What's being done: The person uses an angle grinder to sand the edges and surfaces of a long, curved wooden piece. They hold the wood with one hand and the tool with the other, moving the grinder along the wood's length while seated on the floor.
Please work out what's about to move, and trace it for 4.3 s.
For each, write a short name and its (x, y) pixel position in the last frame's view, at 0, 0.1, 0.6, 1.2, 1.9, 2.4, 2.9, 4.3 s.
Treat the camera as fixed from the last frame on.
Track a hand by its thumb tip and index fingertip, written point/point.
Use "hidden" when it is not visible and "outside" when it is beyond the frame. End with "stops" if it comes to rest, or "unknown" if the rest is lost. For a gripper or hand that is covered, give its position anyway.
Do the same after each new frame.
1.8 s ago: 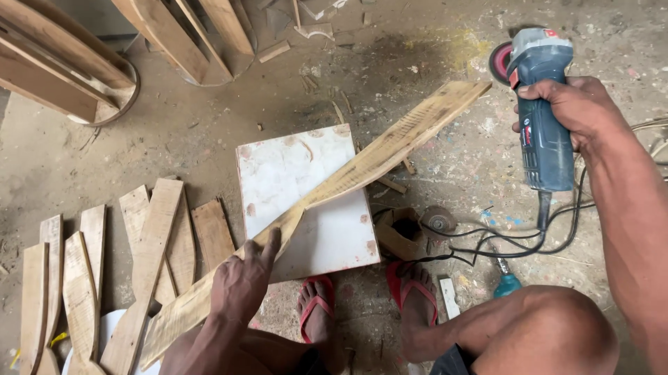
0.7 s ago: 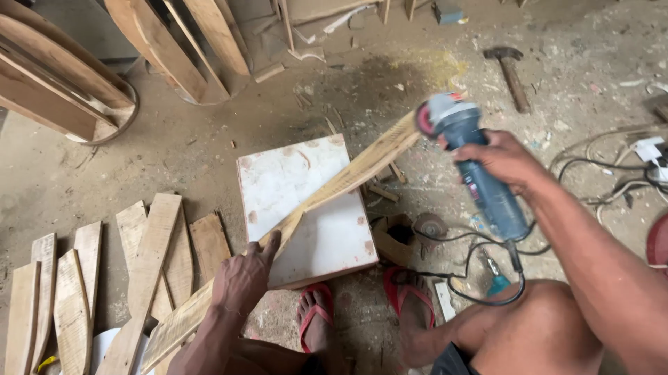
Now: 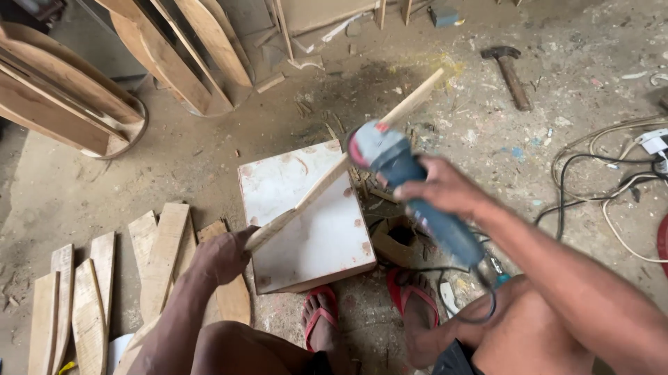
blue angle grinder: (414, 193) (405, 213) (495, 206) (410, 188) (380, 187) (378, 189) (377, 192) (326, 244)
left hand: (245, 250)/(256, 223) (233, 235)/(243, 209) (225, 230)/(229, 201) (249, 232)/(261, 217) (254, 226)/(263, 217) (254, 229)/(263, 219) (255, 232)/(264, 220) (258, 230)/(263, 225)
right hand: (395, 194)/(395, 168) (385, 229)/(388, 203) (498, 188)/(475, 181) (389, 197)/(394, 169) (359, 189)/(368, 171) (359, 192)/(366, 172) (358, 200)/(366, 170) (305, 262)/(319, 221)

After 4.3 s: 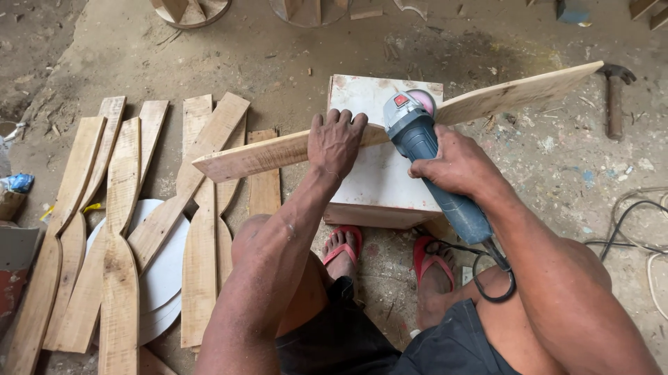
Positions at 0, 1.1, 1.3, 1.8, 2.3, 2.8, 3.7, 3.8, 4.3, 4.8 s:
blue angle grinder: (433, 165) (437, 165) (433, 164) (525, 125) (486, 151) (438, 160) (606, 164) (622, 154) (509, 154) (421, 169)
pale notched wooden plank: (384, 133) (386, 137) (386, 136) (389, 133) (388, 130) (380, 129) (372, 139) (370, 139) (388, 133) (361, 138)
left hand: (350, 133)/(356, 130) (356, 144)/(361, 137) (356, 144)/(362, 136) (341, 116)/(357, 107) (333, 117)/(355, 101) (341, 129)/(356, 107) (283, 169)/(284, 123) (278, 204)/(288, 148) (303, 174)/(317, 161) (340, 152)/(337, 143)
right hand: (411, 172)/(429, 141) (412, 176)/(426, 156) (411, 175)/(429, 156) (503, 124)/(515, 105) (463, 156)/(476, 127) (418, 169)/(432, 145) (644, 137)/(609, 122) (646, 147)/(610, 131) (486, 172)/(487, 139) (398, 177)/(417, 154)

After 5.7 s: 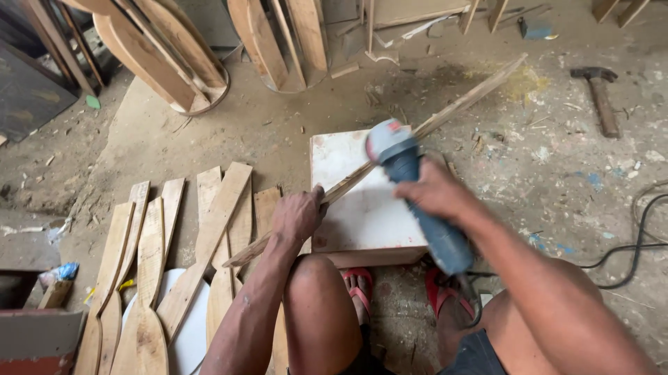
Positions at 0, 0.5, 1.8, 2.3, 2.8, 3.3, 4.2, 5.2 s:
blue angle grinder: (415, 191) (429, 183) (507, 117) (568, 72) (565, 73) (563, 75) (540, 88) (518, 100)
pale notched wooden plank: (362, 173) (372, 165) (366, 170) (381, 161) (386, 160) (382, 161) (373, 167) (378, 163)
right hand: (386, 195)/(409, 185) (414, 183)/(426, 170) (489, 116)/(503, 108) (547, 65)/(563, 55) (546, 66)/(561, 60) (542, 66)/(555, 57) (521, 82)/(532, 75) (495, 99)/(499, 92)

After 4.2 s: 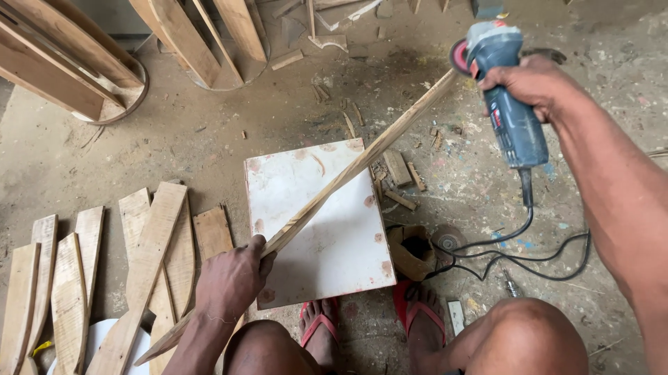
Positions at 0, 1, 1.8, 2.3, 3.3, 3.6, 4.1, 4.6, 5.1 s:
blue angle grinder: (505, 94) (485, 114) (501, 104) (408, 213) (477, 209) (454, 227) (414, 224) (395, 237) (318, 321)
pale notched wooden plank: (324, 195) (329, 189) (325, 198) (316, 208) (312, 208) (297, 214) (339, 196) (318, 215) (317, 203)
left hand: (269, 258)/(256, 254) (269, 263)/(259, 262) (275, 262)/(261, 264) (268, 264)/(263, 263) (185, 343)/(178, 339) (199, 361)/(196, 353) (257, 294)/(258, 282) stops
right hand: (485, 88)/(495, 76) (458, 114)/(461, 103) (477, 102)/(482, 87) (378, 221)/(394, 195) (456, 201)/(458, 186) (430, 224)/(433, 208) (384, 224)/(398, 207) (360, 234)/(373, 218) (287, 333)/(298, 307)

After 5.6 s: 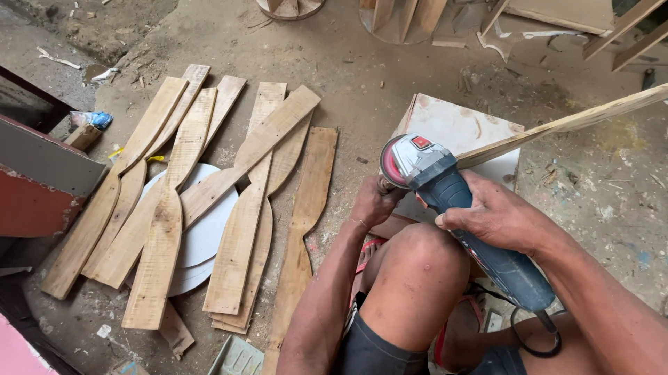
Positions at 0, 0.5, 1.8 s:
blue angle grinder: (467, 217) (499, 215) outside
pale notched wooden plank: (491, 152) (508, 145) (488, 131)
left hand: (410, 184)/(404, 197) (408, 187)/(414, 182) (363, 190)/(362, 181)
right hand: (442, 219)/(425, 196) (472, 215)/(473, 196) (652, 173)/(662, 164)

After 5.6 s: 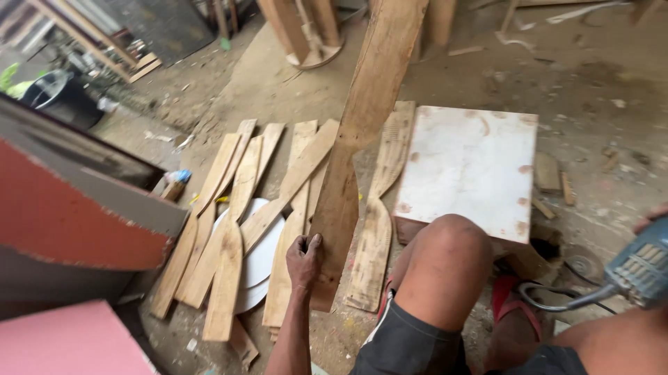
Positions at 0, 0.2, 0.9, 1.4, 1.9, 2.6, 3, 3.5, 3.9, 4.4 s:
blue angle grinder: (642, 262) outside outside outside outside outside (652, 202) (576, 152) (598, 152) (582, 154)
darker brown notched wooden plank: (350, 146) (400, 139) (430, 153) (433, 158) (435, 146) (447, 149) (454, 154) stops
left hand: (317, 236)/(316, 248) (342, 221)/(336, 234) (394, 235)/(394, 167) (364, 164)/(374, 154) (379, 137)/(370, 134) (387, 150)/(400, 129) (408, 141)/(411, 133) (405, 153)/(408, 153) stops
right hand: outside/(650, 210) outside outside outside outside outside (645, 188)/(631, 182) (540, 143)/(555, 136) (565, 140)/(578, 137) (551, 144)/(560, 139)

